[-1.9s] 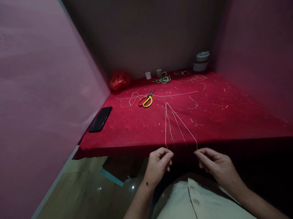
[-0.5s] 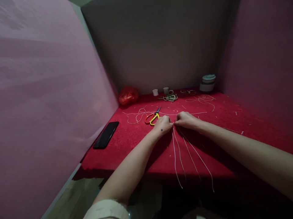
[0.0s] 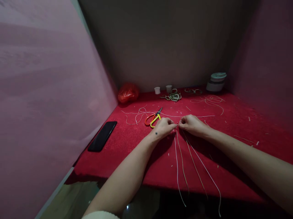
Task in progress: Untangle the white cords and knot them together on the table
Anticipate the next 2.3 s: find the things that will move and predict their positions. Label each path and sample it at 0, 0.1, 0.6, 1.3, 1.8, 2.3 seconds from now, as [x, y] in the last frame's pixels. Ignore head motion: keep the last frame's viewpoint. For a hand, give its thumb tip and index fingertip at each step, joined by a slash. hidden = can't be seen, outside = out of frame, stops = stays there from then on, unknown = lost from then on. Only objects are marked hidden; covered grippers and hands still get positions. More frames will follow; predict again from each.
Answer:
bunch of white cords: [181, 149] [182, 149] [181, 151] [192, 139] [224, 139] [232, 128]
left hand: [176, 126]/[175, 130] [179, 127]/[177, 128] [178, 124]/[178, 127] [190, 123]/[188, 125] [207, 114]/[203, 115] [212, 113]/[207, 116]
right hand: [180, 125]/[182, 129] [181, 124]/[181, 128] [179, 123]/[180, 124] [186, 122]/[195, 125] [205, 107]/[208, 112] [215, 89]/[225, 96]

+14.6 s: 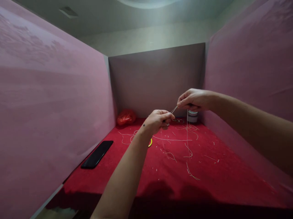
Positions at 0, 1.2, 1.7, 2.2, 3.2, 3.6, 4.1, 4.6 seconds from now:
bunch of white cords: [175, 109] [167, 146] [169, 150] stops
left hand: [173, 114]/[174, 118] [164, 135]/[166, 134] [166, 146]/[168, 143] [166, 143]/[165, 140] [168, 140]/[168, 142] [165, 139]/[163, 141] [164, 139]/[163, 141] [165, 143]/[166, 145]
right hand: [176, 107]/[180, 107] [168, 139]/[166, 141] [166, 141]/[167, 146] [168, 141]/[169, 146] [167, 139]/[168, 143] [167, 140]/[169, 143] [167, 142]/[168, 146] [168, 141]/[169, 144]

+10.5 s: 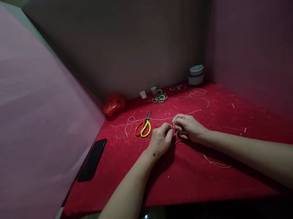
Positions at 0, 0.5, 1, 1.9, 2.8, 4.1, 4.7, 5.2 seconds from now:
bunch of white cords: [176, 134] [174, 135] [173, 139] outside [178, 149] stops
left hand: [172, 130]/[174, 132] [172, 128]/[172, 128] [173, 131]/[171, 133] outside/[221, 218] [170, 135]/[168, 134] [168, 132]/[167, 129] stops
right hand: [174, 123]/[176, 123] [171, 123]/[173, 123] [169, 126]/[172, 127] [209, 141]/[210, 140] [166, 129]/[171, 132] stops

